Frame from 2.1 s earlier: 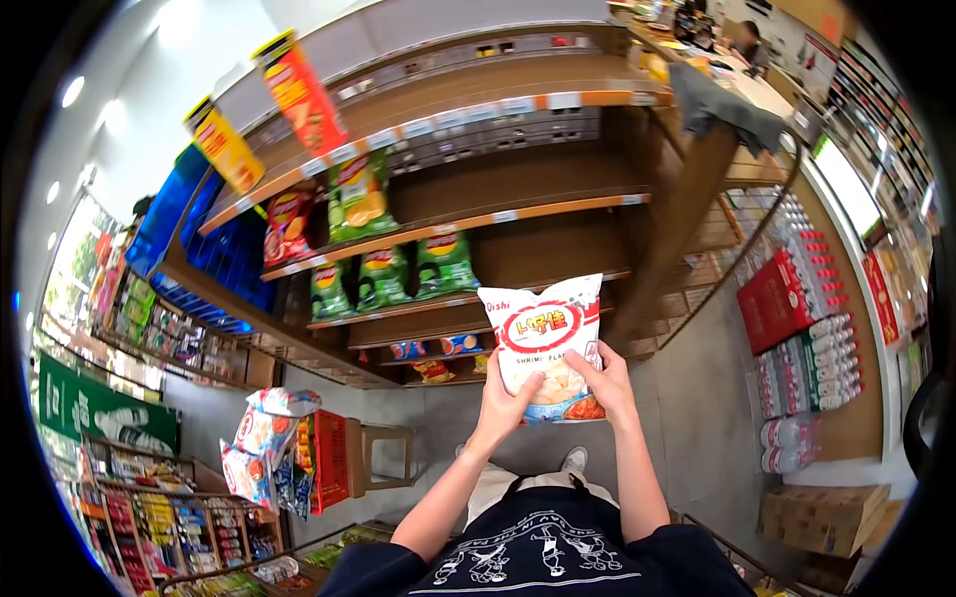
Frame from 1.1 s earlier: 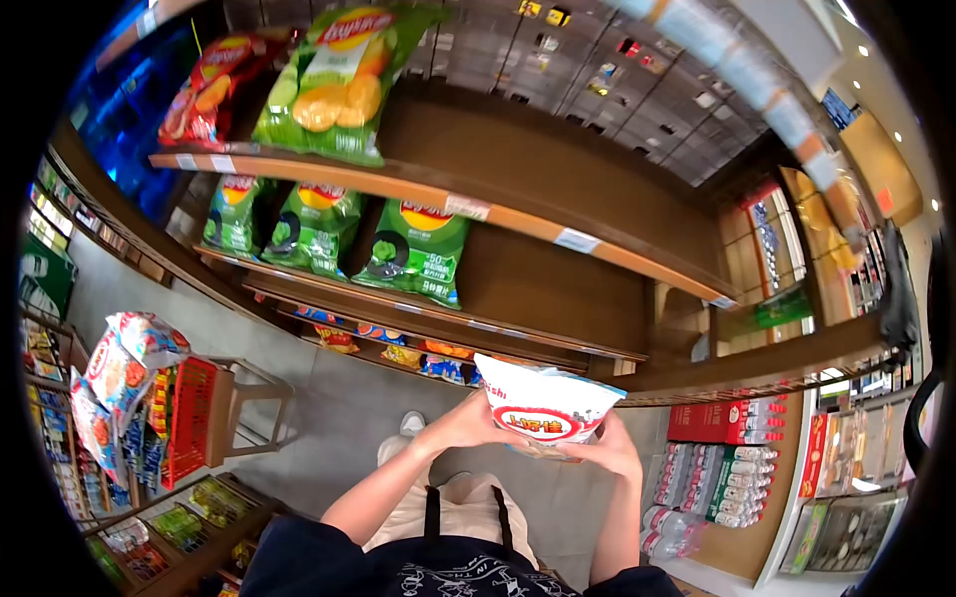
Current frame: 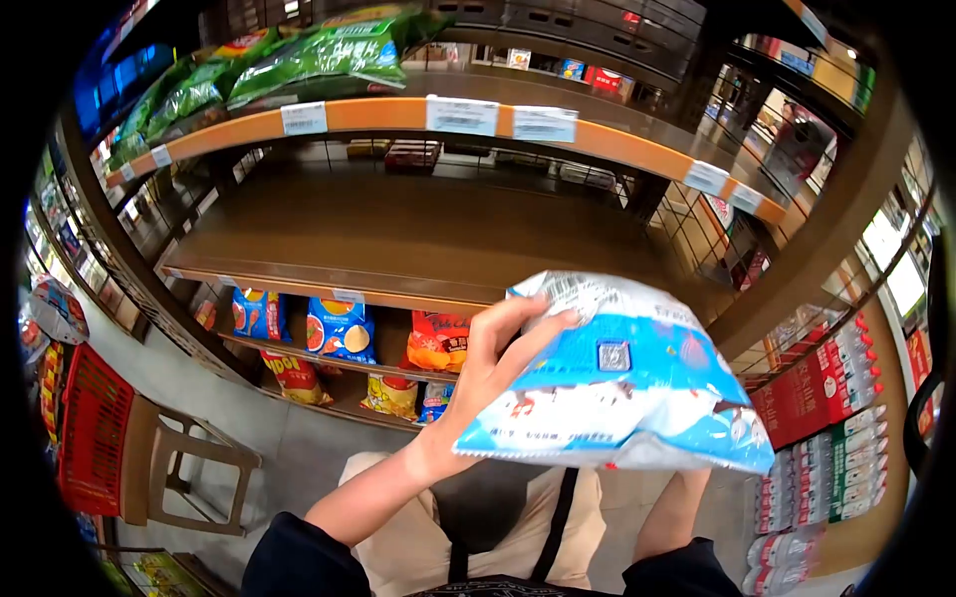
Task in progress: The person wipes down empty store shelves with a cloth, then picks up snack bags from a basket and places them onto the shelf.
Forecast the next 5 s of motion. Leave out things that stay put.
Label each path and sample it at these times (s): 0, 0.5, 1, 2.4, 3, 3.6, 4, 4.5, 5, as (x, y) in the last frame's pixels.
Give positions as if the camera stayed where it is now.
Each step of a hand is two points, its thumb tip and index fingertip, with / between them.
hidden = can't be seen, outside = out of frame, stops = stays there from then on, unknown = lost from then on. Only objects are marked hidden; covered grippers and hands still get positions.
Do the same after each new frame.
white Oishi shrimp flakes bag: (615, 381) (634, 242) (603, 210) (606, 205) (606, 205) hidden hidden hidden hidden
left hand: (569, 390)/(566, 318) (602, 292)/(594, 252) (603, 208)/(573, 186) (556, 305)/(560, 279) (447, 323)/(447, 314) (466, 326)/(451, 356) (396, 185)/(374, 308) unknown
right hand: (650, 387)/(672, 342) (647, 286)/(655, 263) (636, 207)/(632, 208) (637, 293)/(633, 292) (572, 316)/(569, 319) (502, 321)/(517, 363) (742, 266)/(749, 368) (808, 131)/(772, 129) outside/(189, 15)

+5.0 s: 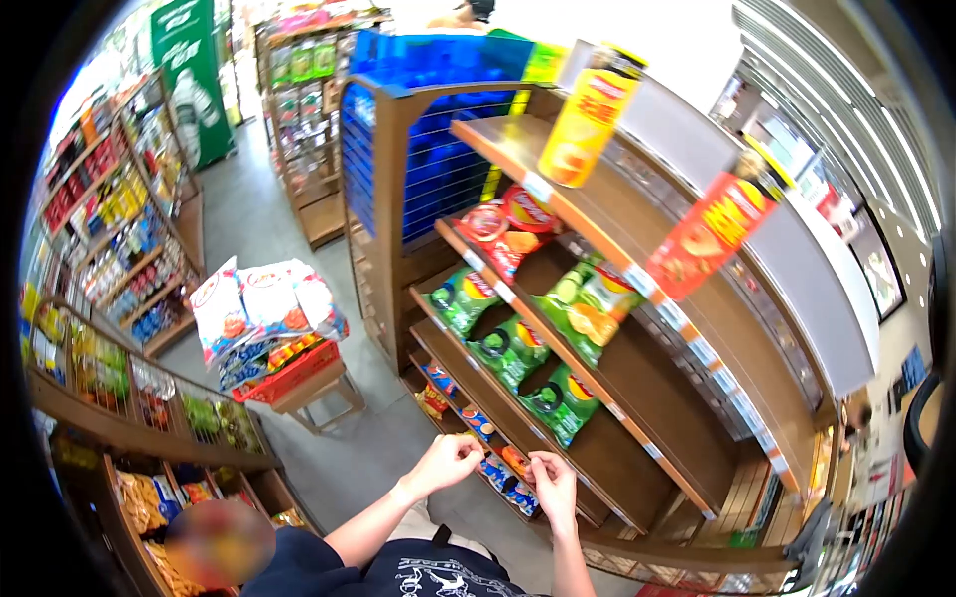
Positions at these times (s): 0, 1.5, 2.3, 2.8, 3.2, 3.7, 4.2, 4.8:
white Oishi shrimp flakes bag: (318, 303) (318, 304) (335, 314) (337, 314) (381, 382) (473, 421) (469, 500) (518, 538)
left hand: (478, 454)/(479, 458) (309, 300)/(294, 299) (333, 290)/(313, 288) (336, 305)/(323, 293) (373, 383)/(367, 360) (473, 428)/(459, 384) (464, 500)/(459, 469) (522, 546)/(515, 517)
right hand: (534, 458)/(529, 455) (339, 290)/(351, 302) (349, 289)/(346, 303) (354, 290)/(357, 298) (406, 368)/(397, 364) (497, 422)/(505, 407) (487, 500)/(499, 489) (542, 544)/(547, 526)

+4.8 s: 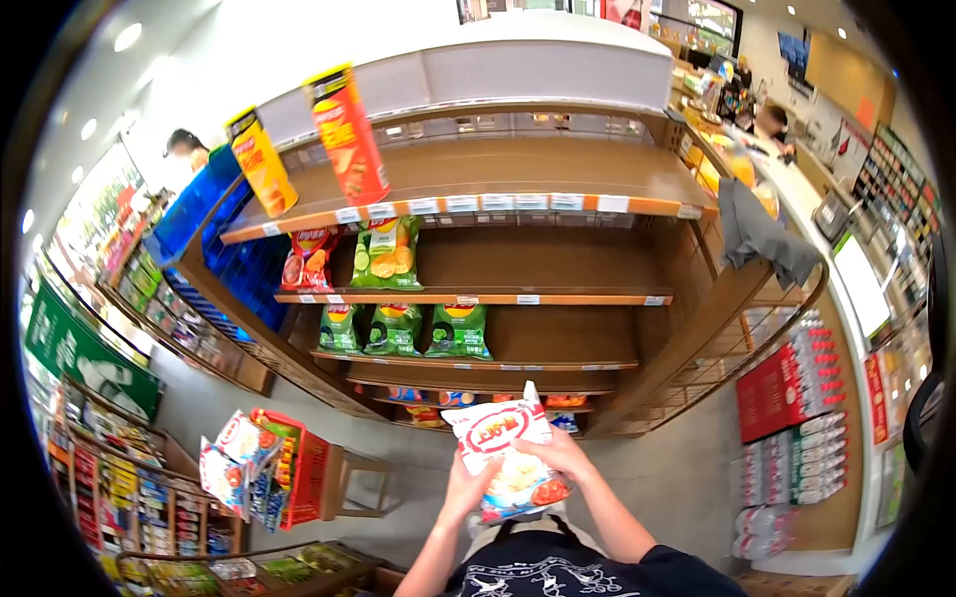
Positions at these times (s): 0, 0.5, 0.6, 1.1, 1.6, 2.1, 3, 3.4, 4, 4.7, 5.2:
white Oishi shrimp flakes bag: (509, 455) (567, 463) (568, 469) (543, 496) (559, 454) (568, 418) (549, 417) (561, 407) (573, 387) (580, 364) (583, 364)
left hand: (500, 458)/(482, 440) (554, 465)/(538, 445) (553, 467)/(540, 448) (537, 493)/(527, 473) (551, 454)/(541, 439) (563, 417)/(553, 411) (548, 416)/(542, 401) (544, 406)/(532, 388) (562, 399)/(556, 374) (565, 373)/(559, 350) (567, 377)/(562, 355)
right hand: (513, 443)/(516, 427) (574, 450)/(571, 438) (575, 454)/(573, 441) (554, 483)/(559, 466) (568, 441)/(569, 430) (575, 411)/(573, 409) (566, 409)/(568, 401) (574, 409)/(585, 395) (582, 395)/(595, 378) (593, 379)/(598, 368) (600, 379)/(604, 373)

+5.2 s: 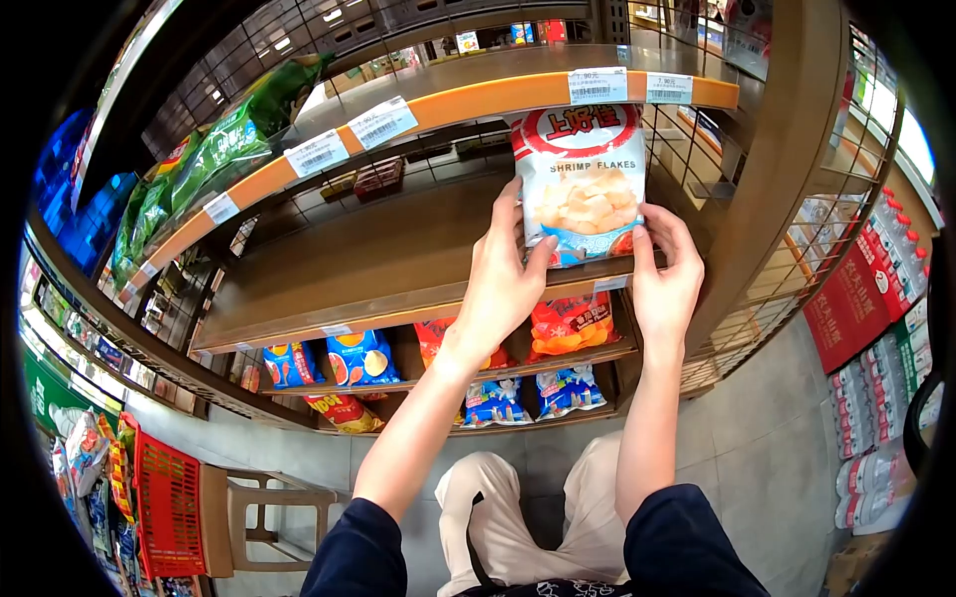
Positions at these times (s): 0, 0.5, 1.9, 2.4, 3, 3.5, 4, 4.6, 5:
white Oishi shrimp flakes bag: (581, 185) (566, 200) stops
left hand: (551, 239)/(520, 181) (493, 311)/(479, 281) (410, 290)/(405, 270) (220, 538)/(246, 539) (75, 431)/(105, 443) unknown
right hand: (639, 229)/(644, 209) (620, 255)/(620, 245) (539, 243)/(529, 240) (407, 336)/(416, 386) (150, 237)/(174, 235) (69, 372)/(82, 363) (59, 404)/(68, 402) (48, 383)/(56, 383) unknown

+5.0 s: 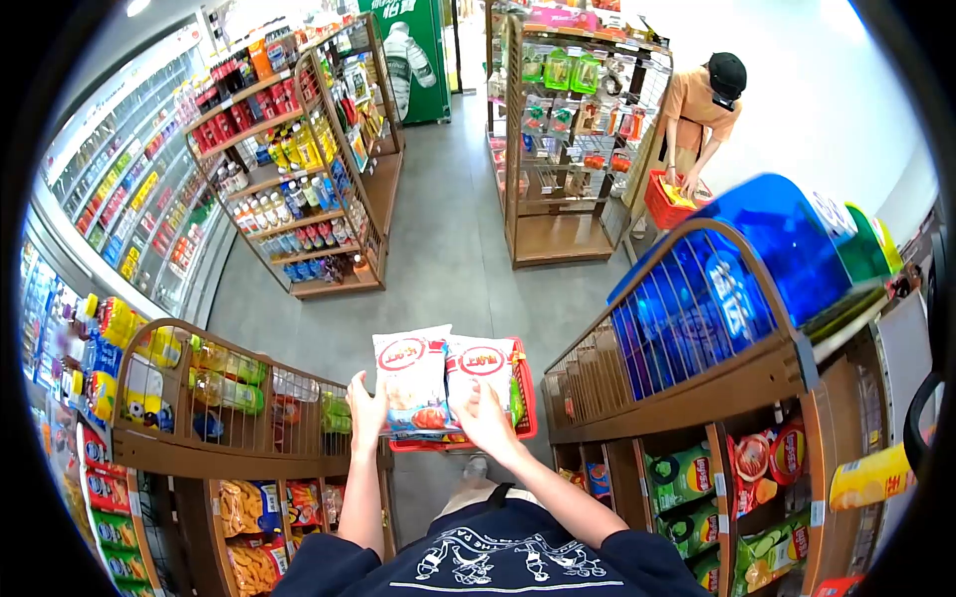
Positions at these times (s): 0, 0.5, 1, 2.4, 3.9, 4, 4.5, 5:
white Oishi shrimp flakes bag: (414, 381) (411, 379) (395, 378) outside outside outside outside outside
left hand: (381, 380)/(363, 373) (389, 373)/(381, 369) (372, 376)/(366, 367) outside/(606, 573) outside outside outside/(620, 592) outside
right hand: (453, 402)/(475, 378) (429, 382)/(451, 369) (408, 395)/(436, 375) outside/(629, 596) outside outside outside outside

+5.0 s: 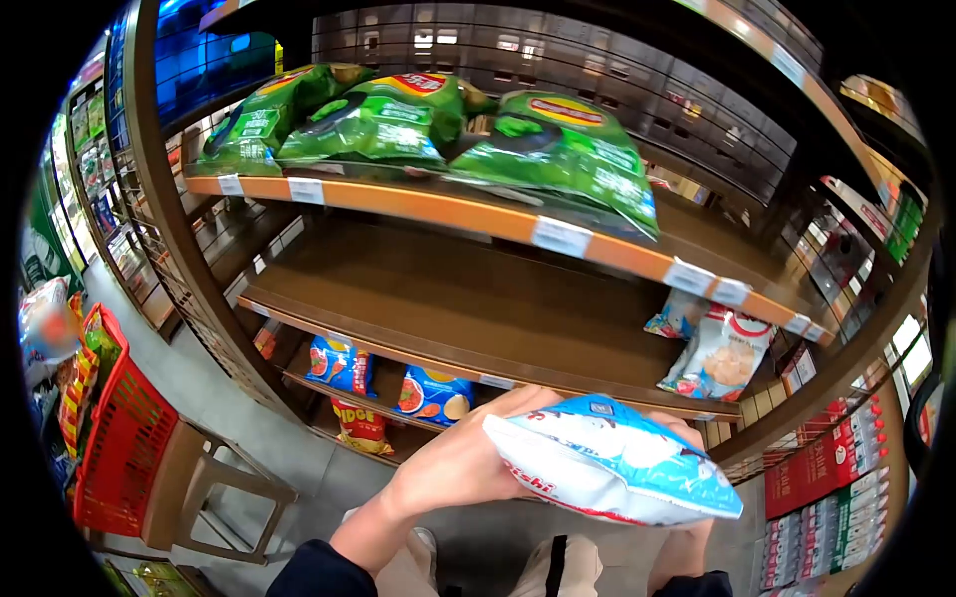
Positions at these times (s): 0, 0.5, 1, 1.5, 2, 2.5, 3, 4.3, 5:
white Oishi shrimp flakes bag: (612, 461) (648, 426) (611, 308) (602, 272) (602, 270) (615, 279) (615, 279) hidden hidden
left hand: (552, 477)/(568, 418) (596, 439)/(603, 385) (597, 344)/(603, 303) (605, 282)/(571, 257) (604, 292)/(549, 268) (601, 296)/(545, 267) (523, 446)/(517, 437) outside/(466, 588) unknown
right hand: (634, 468)/(642, 435) (647, 444)/(692, 382) (619, 336)/(637, 292) (623, 263)/(628, 266) (579, 318)/(629, 295) (620, 359)/(634, 349) (612, 368)/(618, 364) (652, 399)/(648, 379) (741, 533)/(725, 523)

